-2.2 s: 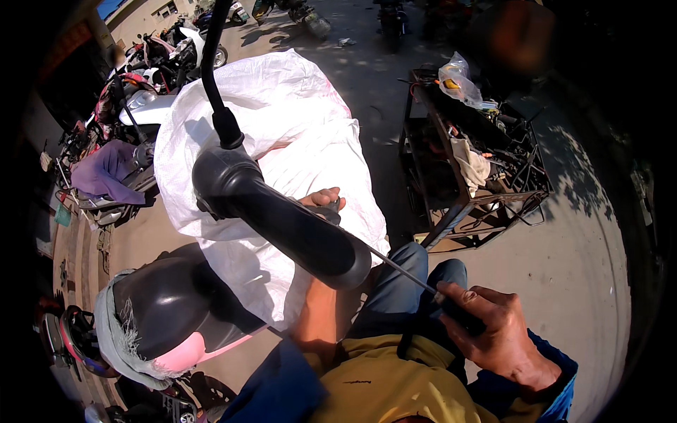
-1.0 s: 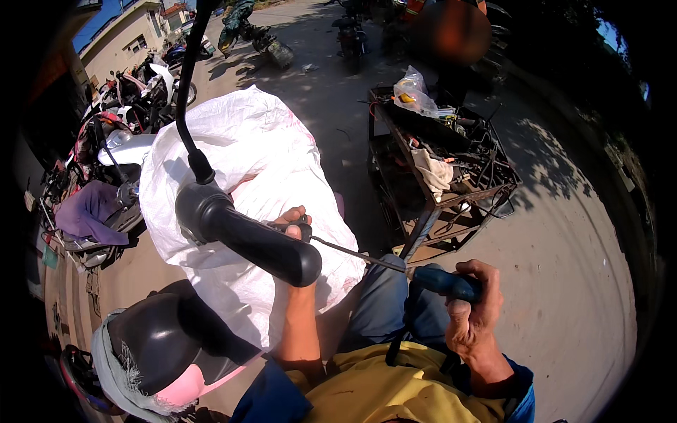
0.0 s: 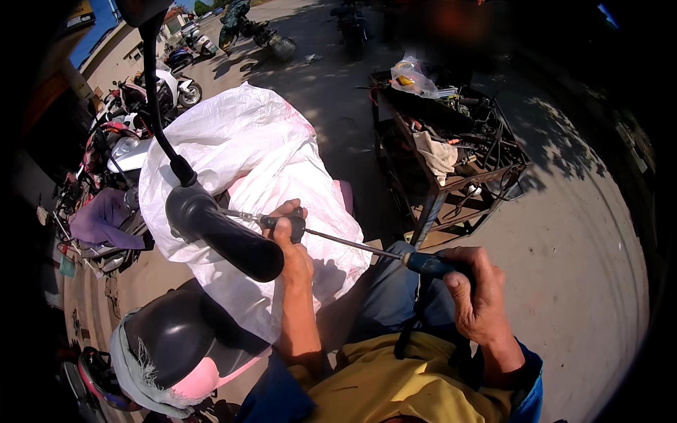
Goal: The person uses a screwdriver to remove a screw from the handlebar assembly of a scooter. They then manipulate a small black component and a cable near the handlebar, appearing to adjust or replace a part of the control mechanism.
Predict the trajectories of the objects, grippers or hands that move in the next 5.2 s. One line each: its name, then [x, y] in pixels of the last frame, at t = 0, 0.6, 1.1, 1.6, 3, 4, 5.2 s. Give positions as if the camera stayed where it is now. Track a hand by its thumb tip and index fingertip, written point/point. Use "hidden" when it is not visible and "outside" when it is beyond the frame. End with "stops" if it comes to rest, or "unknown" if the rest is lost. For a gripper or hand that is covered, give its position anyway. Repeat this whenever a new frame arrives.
blue-handled screwdriver: [409, 260] [410, 267] [419, 263] [419, 255] [409, 265] [413, 269] [400, 274]
black lock cylinder with cable: [284, 225] [290, 221] [297, 220] [292, 223] [283, 221] [291, 228] [280, 228]
small black plastic cap: [296, 228] [303, 224] [309, 224] [303, 226] [296, 222] [300, 228] [292, 231]
right hand: [439, 281]/[449, 261] [438, 294]/[445, 273] [442, 285]/[451, 264] [440, 277]/[455, 256] [432, 287]/[447, 258] [440, 282]/[452, 255] [430, 296]/[436, 275]

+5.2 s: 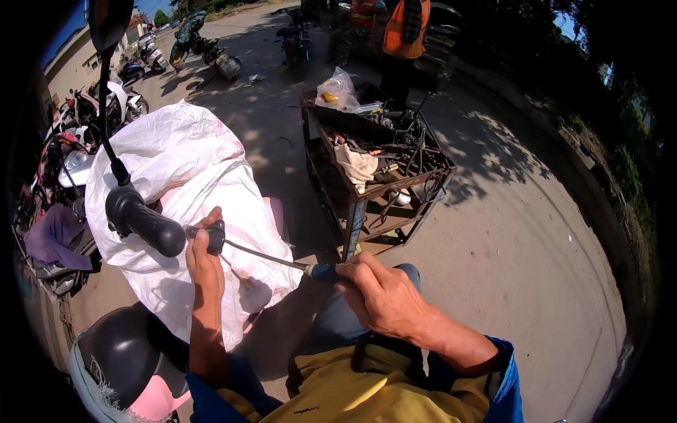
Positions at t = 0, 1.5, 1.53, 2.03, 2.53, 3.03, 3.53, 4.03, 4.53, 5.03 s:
blue-handled screwdriver: [311, 271] [316, 272] [315, 273] [321, 269] [327, 266] [362, 244] [393, 173] [386, 177] stops
black lock cylinder with cable: [206, 236] [207, 234] [205, 236] [209, 233] [213, 232] [220, 230] [210, 231] [207, 235] [201, 235] [213, 244]
small black plastic cap: [217, 239] [216, 240] [214, 241] [216, 239] [224, 233] [229, 231] [219, 238] [216, 241] [212, 240] [220, 244]
right hand: [344, 291]/[346, 270] [348, 296]/[337, 278] [347, 296]/[336, 276] [351, 300]/[329, 274] [362, 281]/[343, 262] [386, 258]/[383, 236] [396, 183]/[397, 170] [254, 235]/[256, 227] [219, 243]/[216, 226] [224, 240]/[225, 236]

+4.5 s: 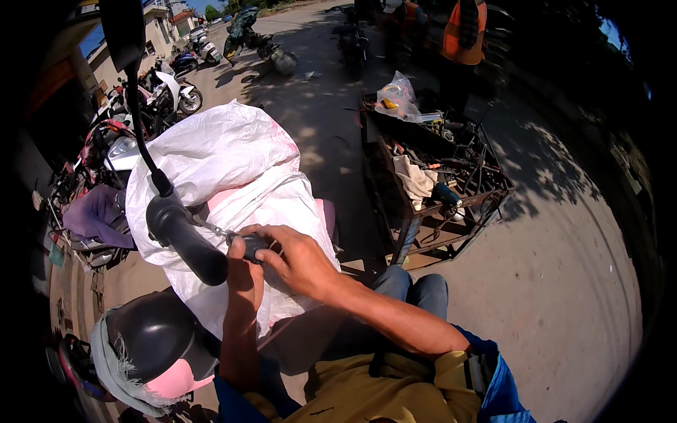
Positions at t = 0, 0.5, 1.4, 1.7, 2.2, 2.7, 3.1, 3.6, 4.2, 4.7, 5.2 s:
black lock cylinder with cable: [245, 245] [258, 251] [255, 249] [254, 253] [259, 250] [262, 251] [254, 253] stops
small black plastic cap: [257, 249] [265, 251] [267, 248] [266, 253] [268, 255] [276, 276] [282, 292] [292, 325] [297, 358] [278, 347] [261, 316]
left hand: [237, 239]/[258, 228] [244, 240]/[260, 236] [259, 254]/[251, 252] [261, 261]/[248, 254] [257, 257]/[251, 256] [266, 263]/[260, 259] [287, 309]/[278, 312] [291, 334]/[282, 332] [290, 363]/[288, 358] [273, 352]/[274, 348] [257, 316]/[258, 317]
right hand: [264, 254]/[262, 235] [270, 249]/[271, 244] [275, 253]/[283, 260] [276, 258]/[282, 262] [274, 257]/[277, 261] [281, 263]/[282, 268] [295, 296]/[297, 299] [299, 323]/[300, 324] [302, 355]/[304, 351] [303, 339]/[306, 333] [347, 314]/[347, 316]

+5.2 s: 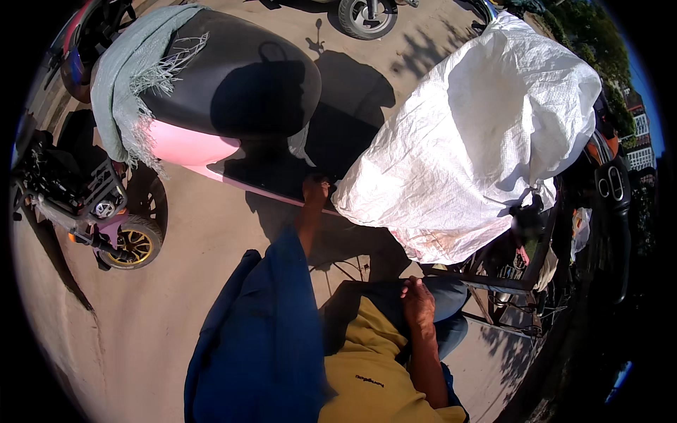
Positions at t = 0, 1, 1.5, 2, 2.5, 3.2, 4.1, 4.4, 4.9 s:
black lock cylinder with cable: [528, 221] [528, 221] [528, 221] [527, 226] [535, 224] [539, 229] [538, 229] [537, 227] [531, 224]
left hand: [325, 179]/[323, 179] [359, 210]/[351, 184] [478, 234]/[521, 208] [517, 232]/[539, 227] [522, 226]/[539, 205] [511, 232]/[537, 213] [513, 224]/[534, 214] [512, 223]/[532, 215] [505, 219]/[530, 213]
right hand: [418, 284]/[408, 281] [460, 283]/[452, 274] [505, 244]/[514, 228] [508, 224]/[517, 207] [522, 227]/[529, 212] [518, 255]/[526, 231] [509, 249]/[517, 225] [499, 243]/[511, 219] [500, 237]/[509, 217]

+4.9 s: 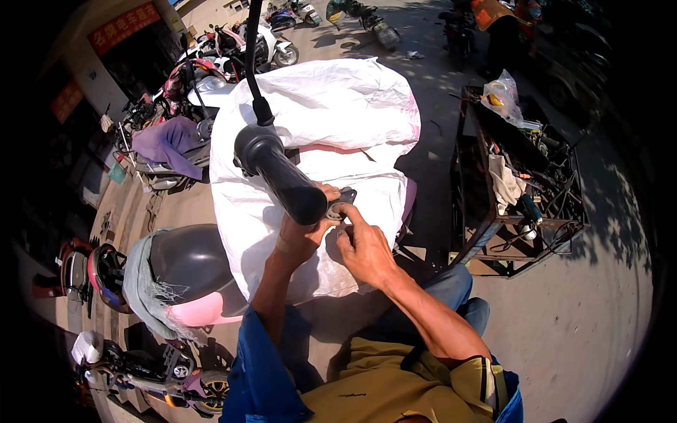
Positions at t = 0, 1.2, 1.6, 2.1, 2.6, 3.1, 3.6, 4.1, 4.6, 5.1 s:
right hand: [344, 233]/[340, 211] [344, 229]/[340, 213] [346, 232]/[338, 220] [341, 234]/[333, 222] [417, 230]/[405, 234] [458, 220]/[462, 210] [519, 168]/[532, 160] [495, 170]/[501, 177] [477, 178]/[483, 167] [355, 228]/[351, 206]

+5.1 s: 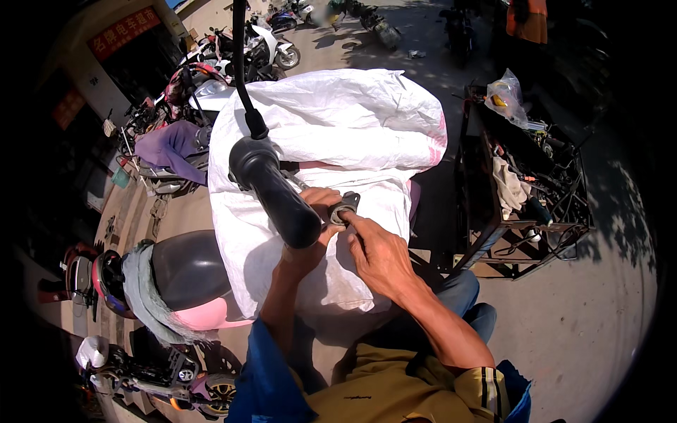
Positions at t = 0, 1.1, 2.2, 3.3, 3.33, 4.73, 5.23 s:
black lock cylinder with cable: [343, 208] [340, 211] [332, 206] [308, 231] [308, 231] [306, 230] [298, 237]
left hand: [342, 225]/[338, 200] [338, 226]/[334, 201] [319, 231]/[315, 195] [314, 243]/[291, 211] [313, 244]/[291, 211] [274, 220]/[293, 212] [280, 225]/[286, 217]
right hand: [353, 238]/[350, 216] [344, 234]/[342, 216] [356, 213]/[356, 194] [342, 225]/[342, 207] [342, 225]/[342, 207] [331, 236]/[335, 220] [318, 246]/[321, 226]

